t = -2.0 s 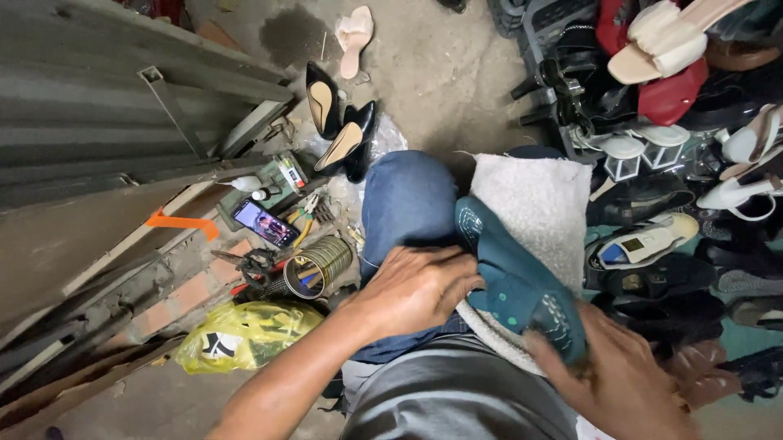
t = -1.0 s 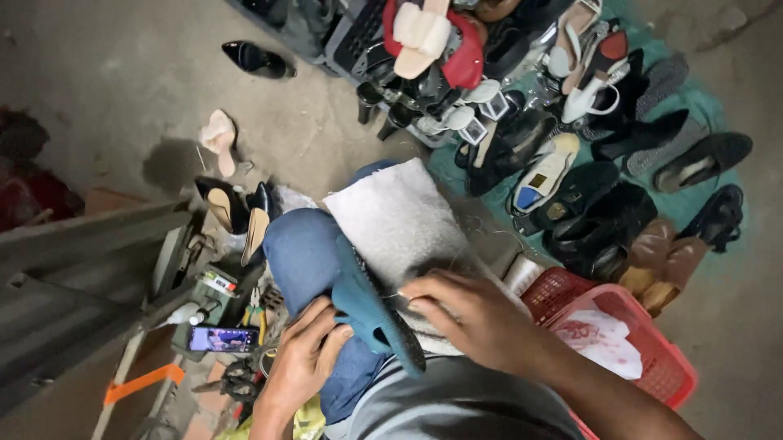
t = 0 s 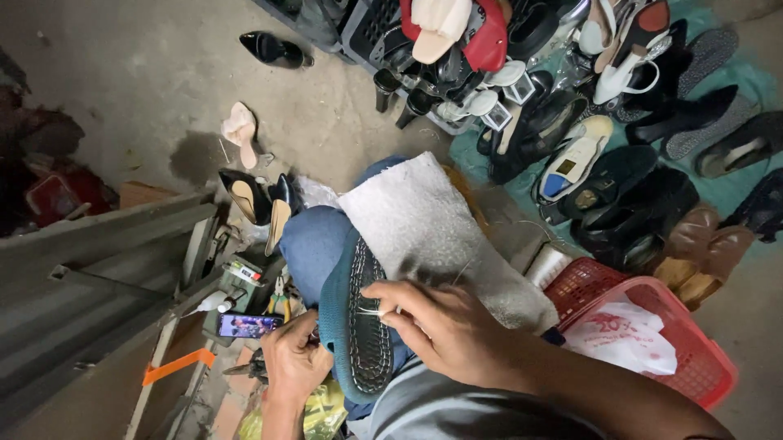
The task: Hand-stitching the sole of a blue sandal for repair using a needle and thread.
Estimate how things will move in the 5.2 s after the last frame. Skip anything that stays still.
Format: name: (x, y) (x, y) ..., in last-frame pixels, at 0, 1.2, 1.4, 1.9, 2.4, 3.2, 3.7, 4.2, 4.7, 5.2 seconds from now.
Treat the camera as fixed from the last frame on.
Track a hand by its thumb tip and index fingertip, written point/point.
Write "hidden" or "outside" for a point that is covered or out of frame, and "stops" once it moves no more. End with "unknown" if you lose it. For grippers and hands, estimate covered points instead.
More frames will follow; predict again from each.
blue sandal: (357, 315) (433, 228) (447, 221) (454, 216) (460, 219) (475, 218) (476, 215) (482, 209) (475, 214) (470, 214)
stitching awl: (313, 339) (385, 257) (387, 251) (391, 247) (387, 258) (417, 211) (485, 208) (492, 203) (461, 198) (472, 235)
white thread: (369, 310) (411, 241) (423, 233) (427, 233) (438, 240) (327, 285) (345, 282) (344, 276) (330, 279) (339, 279)
left hand: (335, 326)/(322, 333) (392, 269)/(388, 268) (381, 269)/(383, 263) (392, 259)/(393, 263) (408, 265)/(409, 269) (434, 219)/(430, 216) (458, 227)/(461, 220) (460, 214)/(468, 212) (433, 222)/(443, 207) (437, 248)/(447, 243)
right hand: (391, 318)/(371, 290) (494, 233)/(483, 204) (533, 198)/(513, 202) (542, 189)/(524, 198) (548, 187)/(529, 198) (549, 196)/(537, 217) (553, 196)/(540, 213) (559, 191)/(548, 208) (556, 191)/(549, 210) (547, 197)/(537, 212)

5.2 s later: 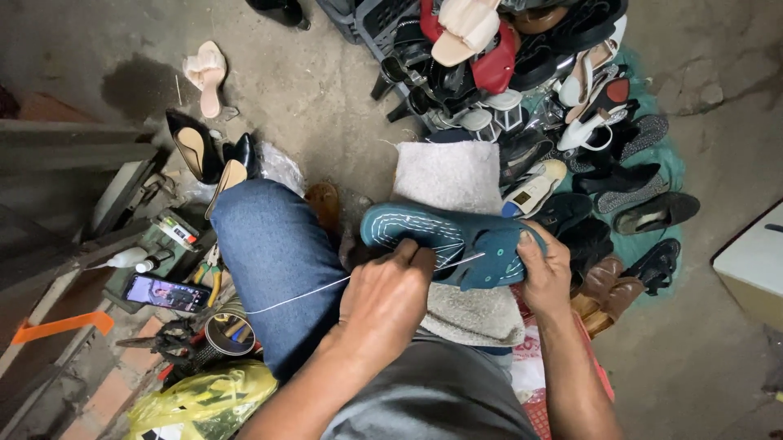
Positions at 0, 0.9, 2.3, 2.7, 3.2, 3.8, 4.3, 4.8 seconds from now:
blue sandal: (455, 244) (464, 238) (353, 299) (353, 299) (353, 299) (385, 232) (449, 217) (449, 222)
stitching awl: (453, 264) (178, 353) (270, 330) (299, 305) (232, 320) hidden hidden hidden
white thread: (300, 296) (320, 283) (418, 265) (434, 258) (349, 239) stops
tin can of tools: (230, 329) (230, 329) hidden hidden hidden (231, 318) (266, 313) (258, 317)
left hand: (418, 274)/(426, 269) (195, 370)/(199, 364) (271, 336)/(285, 327) (305, 308)/(316, 297) (250, 300)/(261, 289) (256, 335)/(248, 332) (291, 341)/(290, 344) (239, 331)/(237, 338)
right hand: (521, 235)/(508, 246) (519, 252)/(508, 237) (519, 238)/(517, 271) (545, 243)/(556, 241) (393, 294)/(401, 295) (431, 258)/(433, 269) (507, 249)/(501, 246) (508, 253)/(497, 259)

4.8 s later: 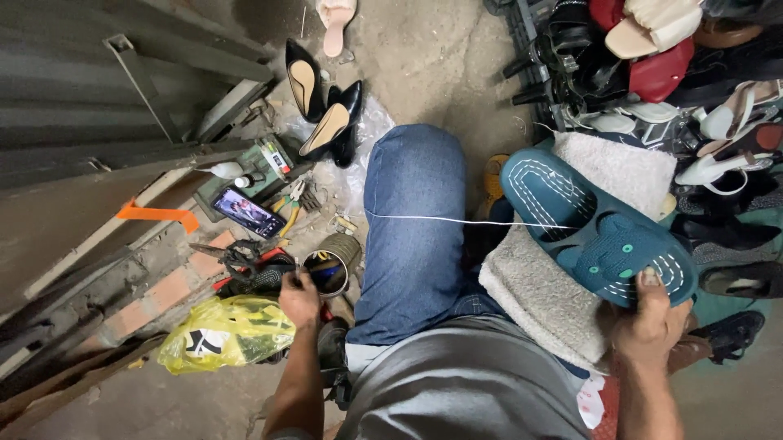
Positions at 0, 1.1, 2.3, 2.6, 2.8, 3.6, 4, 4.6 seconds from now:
blue sandal: (596, 229) (626, 241) (626, 231) (620, 224) (621, 229) (620, 233) (643, 241) (641, 239)
smartphone: (248, 213) (250, 216) (325, 267) (325, 268) (328, 277) (324, 272) (315, 276) (314, 276)
tin can of tools: (330, 264) (345, 255) stops
left hand: (303, 271)/(298, 277) (264, 215)/(219, 229) (338, 266)/(291, 274) (324, 269)/(287, 278) (308, 276)/(288, 276) (322, 254)/(291, 255) (309, 255)/(283, 261) (304, 249)/(274, 254)
right hand: (652, 281)/(632, 283) (686, 302)/(673, 296) (677, 289)/(672, 277) (670, 281)/(672, 266) (667, 280)/(664, 270) (657, 283)/(659, 270) (679, 287)/(662, 299) (679, 287)/(661, 300)

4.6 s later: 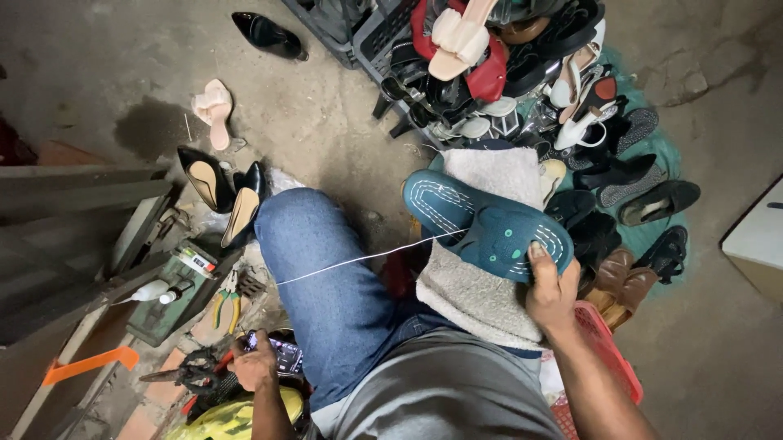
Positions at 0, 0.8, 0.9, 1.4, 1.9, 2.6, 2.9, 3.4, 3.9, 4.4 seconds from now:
blue sandal: (487, 226) (487, 228) (487, 227) (491, 224) (495, 226) (511, 220) stops
smartphone: (276, 353) (280, 354) (280, 353) (284, 348) (287, 351) (293, 347) stops
left hand: (258, 330)/(232, 346) (273, 329)/(238, 341) (274, 328)/(239, 338) (268, 323)/(253, 329) (269, 330)/(262, 333) (271, 324)/(263, 330) (276, 326)/(263, 335) (283, 329)/(260, 334) (277, 327)/(253, 337) (276, 328)/(255, 338)
right hand: (538, 252)/(531, 268) (538, 252)/(533, 270) (538, 250)/(533, 270) (544, 249)/(536, 264) (540, 239)/(537, 266) (555, 255)/(558, 250) (553, 253)/(557, 254) (561, 254)/(559, 251) (554, 256)/(557, 257) (553, 253)/(559, 253)

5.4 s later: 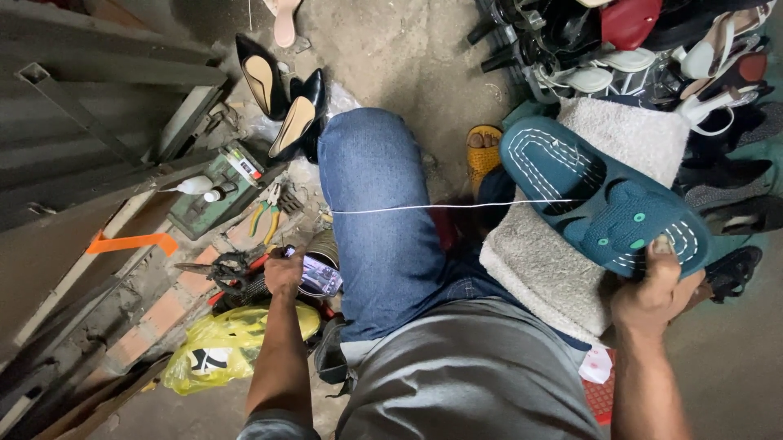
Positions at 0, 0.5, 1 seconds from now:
blue sandal: (602, 198) (598, 196) (571, 209)
stitching awl: (286, 251) (281, 251) (238, 240)
left hand: (304, 246)/(290, 272) (295, 249)/(276, 257) (260, 236)/(231, 205)
right hand: (665, 249)/(657, 246) (644, 245)/(657, 238) (662, 222)/(636, 236)

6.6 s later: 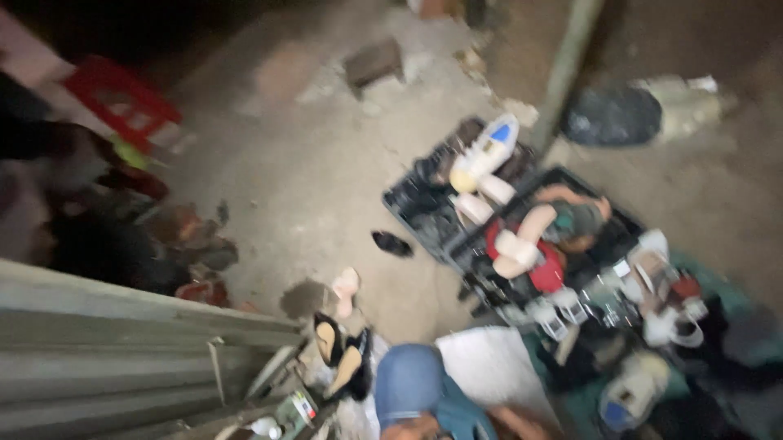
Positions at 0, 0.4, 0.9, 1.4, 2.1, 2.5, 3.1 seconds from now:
blue sandal: (462, 413) (483, 423) (481, 410) (469, 393) (523, 387) (534, 388) (531, 375)
stitching awl: hidden (445, 437) outside (408, 429) (462, 424) (524, 392) (453, 403)
white thread: hidden (420, 404) (486, 425) (514, 436) (434, 370) (419, 371) (492, 382)
left hand: (431, 431)/(438, 426) outside outside (422, 433)/outside (477, 413)/(465, 427) (496, 380)/(496, 378) (473, 420)/(468, 421)
right hand: (507, 429)/(485, 410) outside/(493, 415) (513, 438)/(501, 416) outside (578, 397)/(564, 395) (618, 395)/(619, 431) (604, 396)/(607, 437)

